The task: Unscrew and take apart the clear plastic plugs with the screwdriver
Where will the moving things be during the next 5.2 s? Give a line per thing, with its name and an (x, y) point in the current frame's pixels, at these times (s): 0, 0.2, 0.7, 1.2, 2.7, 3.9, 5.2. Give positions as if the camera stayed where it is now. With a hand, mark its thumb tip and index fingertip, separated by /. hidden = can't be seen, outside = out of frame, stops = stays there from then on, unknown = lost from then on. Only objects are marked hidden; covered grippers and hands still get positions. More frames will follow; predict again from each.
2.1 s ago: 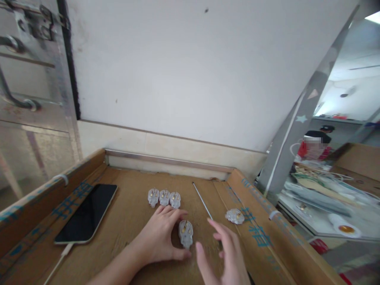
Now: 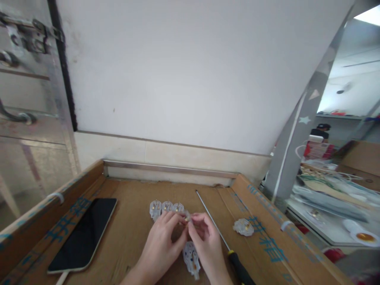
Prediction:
clear plastic plug cover: (187, 218) (186, 217) (193, 220) (185, 222) (184, 224) (184, 223) (195, 217)
left hand: (184, 227)/(186, 227) (183, 230)/(186, 231) (181, 229)/(183, 227) (178, 222)/(179, 223) (178, 220)/(180, 218) (177, 220)/(180, 213) (184, 254)/(193, 254)
right hand: (188, 220)/(190, 220) (188, 220)/(189, 220) (197, 217)/(198, 211) (188, 220)/(186, 216) (187, 224)/(184, 213) (187, 225)/(184, 214) (198, 215)/(198, 209)

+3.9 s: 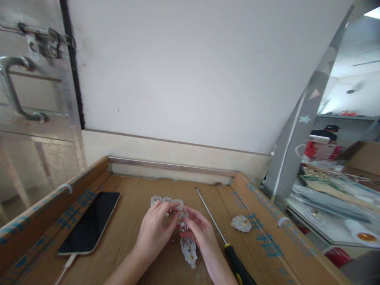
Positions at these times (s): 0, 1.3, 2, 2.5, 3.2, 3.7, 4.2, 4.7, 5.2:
clear plastic plug cover: (183, 215) (193, 210) (192, 211) (186, 214) (186, 214) (187, 212) (186, 215) (190, 211) (194, 211)
left hand: (176, 213)/(179, 207) (183, 245)/(191, 245) (186, 231)/(192, 227) (179, 218)/(184, 217) (178, 218)/(183, 215) (178, 217)/(180, 211) (179, 217)/(182, 209) (182, 221)/(187, 213) (187, 248)/(194, 243)
right hand: (185, 217)/(183, 208) (196, 209)/(197, 204) (195, 210)/(195, 203) (187, 215)/(186, 204) (187, 215)/(187, 205) (189, 214)/(189, 204) (189, 214)/(188, 205) (193, 211)/(193, 203) (198, 209)/(200, 203)

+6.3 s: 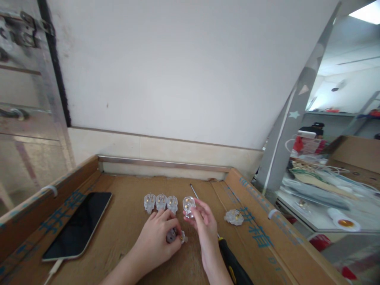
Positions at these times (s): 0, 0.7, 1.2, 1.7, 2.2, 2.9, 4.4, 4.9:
clear plastic plug cover: (189, 207) (190, 206) (187, 208) (181, 208) (180, 209) (180, 209) (176, 214) (175, 211)
left hand: (176, 237)/(181, 237) (180, 225)/(186, 229) (172, 201)/(175, 201) (175, 210)/(178, 209) (177, 212)/(178, 211) (176, 212)/(180, 211) (175, 210)/(175, 212) (173, 208)/(172, 209)
right hand: (191, 205)/(194, 200) (193, 204)/(194, 200) (190, 205)/(192, 199) (182, 211)/(183, 200) (181, 214)/(182, 200) (181, 212)/(184, 199) (178, 218)/(183, 201) (179, 217)/(183, 202)

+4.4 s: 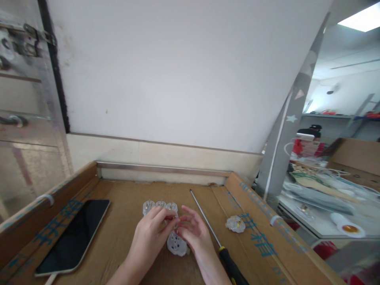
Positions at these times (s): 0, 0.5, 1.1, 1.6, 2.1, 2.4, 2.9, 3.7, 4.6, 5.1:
clear plastic plug cover: (176, 222) (175, 220) (175, 221) (176, 224) (176, 223) (176, 220) (171, 220) (177, 223) (188, 224) (185, 222)
left hand: (174, 218)/(175, 220) (172, 216)/(172, 218) (173, 219)/(172, 221) (172, 220)/(171, 223) (174, 220)/(173, 222) (174, 219)/(177, 220) (173, 220)/(174, 210) (173, 217)/(178, 217) (176, 266)/(179, 233) (179, 257)/(177, 233)
right hand: (177, 227)/(183, 209) (178, 226)/(183, 209) (179, 226)/(183, 211) (179, 228)/(181, 212) (178, 226)/(181, 212) (180, 224)/(184, 210) (179, 229)/(181, 212) (188, 214)/(182, 210) (194, 214)/(190, 217) (186, 220)/(183, 219)

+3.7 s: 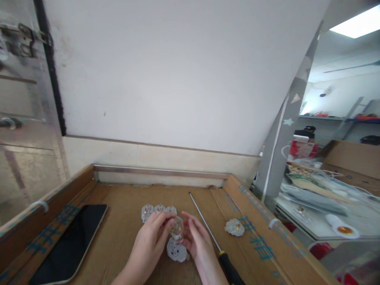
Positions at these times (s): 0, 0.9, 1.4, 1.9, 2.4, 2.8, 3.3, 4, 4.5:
clear plastic plug cover: (177, 228) (188, 229) (185, 227) (189, 225) (175, 235) (173, 232) (171, 229) (171, 226) (173, 225)
white plastic plug base: (177, 250) (173, 251) (176, 249) (174, 233) (171, 233) (170, 230) (168, 227) (170, 221) (174, 218)
left hand: (173, 222)/(178, 222) (176, 273)/(179, 238) (179, 263)/(177, 238) (168, 246)/(172, 216) (170, 244)/(176, 220) (168, 239)/(173, 216) (168, 236)/(171, 216) (168, 224)/(171, 214) (171, 227)/(175, 217)
right hand: (188, 219)/(181, 214) (194, 218)/(190, 221) (186, 225)/(183, 224) (193, 227)/(190, 223) (177, 235)/(173, 230) (179, 234)/(174, 229) (176, 235)/(172, 226) (177, 233)/(174, 219) (180, 231)/(179, 214)

